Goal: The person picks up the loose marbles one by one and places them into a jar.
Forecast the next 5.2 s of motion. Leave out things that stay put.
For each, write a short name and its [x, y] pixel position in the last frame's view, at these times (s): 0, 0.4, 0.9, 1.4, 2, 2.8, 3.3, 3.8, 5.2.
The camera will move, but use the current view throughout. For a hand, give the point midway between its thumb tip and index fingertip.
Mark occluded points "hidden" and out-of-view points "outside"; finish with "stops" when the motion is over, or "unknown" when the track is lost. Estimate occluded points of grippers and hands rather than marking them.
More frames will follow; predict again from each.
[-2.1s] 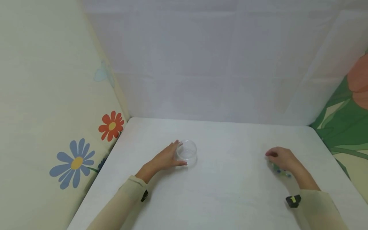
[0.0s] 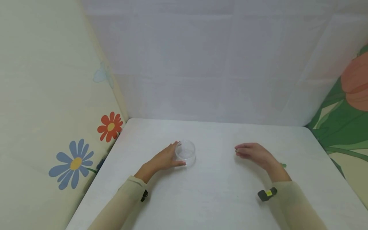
yellow-green glass marble: [236, 151] [229, 151] [223, 151] [218, 149] [212, 148] [202, 146] [196, 145] [193, 145] hidden
right hand: [231, 149] [224, 149] [217, 149] [212, 147] [205, 145] [196, 143] [190, 143] [187, 143] [200, 142]

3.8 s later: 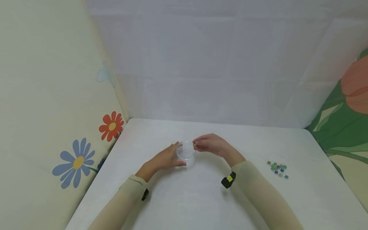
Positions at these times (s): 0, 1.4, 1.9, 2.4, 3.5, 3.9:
right hand: [188, 143] [201, 142] [207, 147] [214, 153] [237, 157] [246, 158]

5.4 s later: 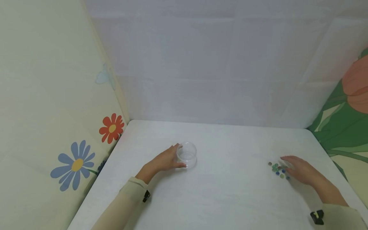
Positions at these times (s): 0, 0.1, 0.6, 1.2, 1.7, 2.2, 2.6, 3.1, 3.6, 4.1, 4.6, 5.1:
teal-green glass marble: [286, 168] [286, 168] [286, 168] [286, 168] [286, 168] [287, 167] [284, 164] [277, 162] [266, 161] [256, 157] [248, 156] [239, 155]
right hand: [278, 164] [278, 165] [277, 167] [277, 168] [278, 168] [281, 167] [278, 165] [270, 163] [259, 161] [249, 156] [242, 155] [233, 154]

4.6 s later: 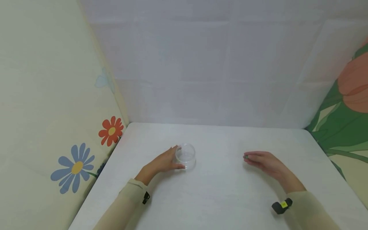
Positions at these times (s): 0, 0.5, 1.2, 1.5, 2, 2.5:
teal-green glass marble: [246, 157] [236, 156] [225, 152] [220, 151] [213, 149] [206, 148]
right hand: [240, 156] [232, 155] [220, 152] [215, 150] [208, 149] [201, 147]

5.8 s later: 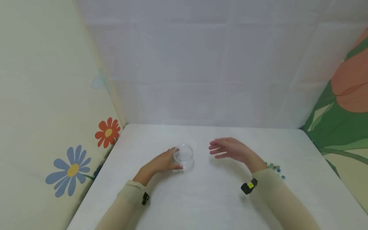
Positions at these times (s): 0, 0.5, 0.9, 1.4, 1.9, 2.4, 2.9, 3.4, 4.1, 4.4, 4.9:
right hand: [206, 144] [221, 148] [231, 152] [244, 159] [259, 163] [267, 165] [272, 167] stops

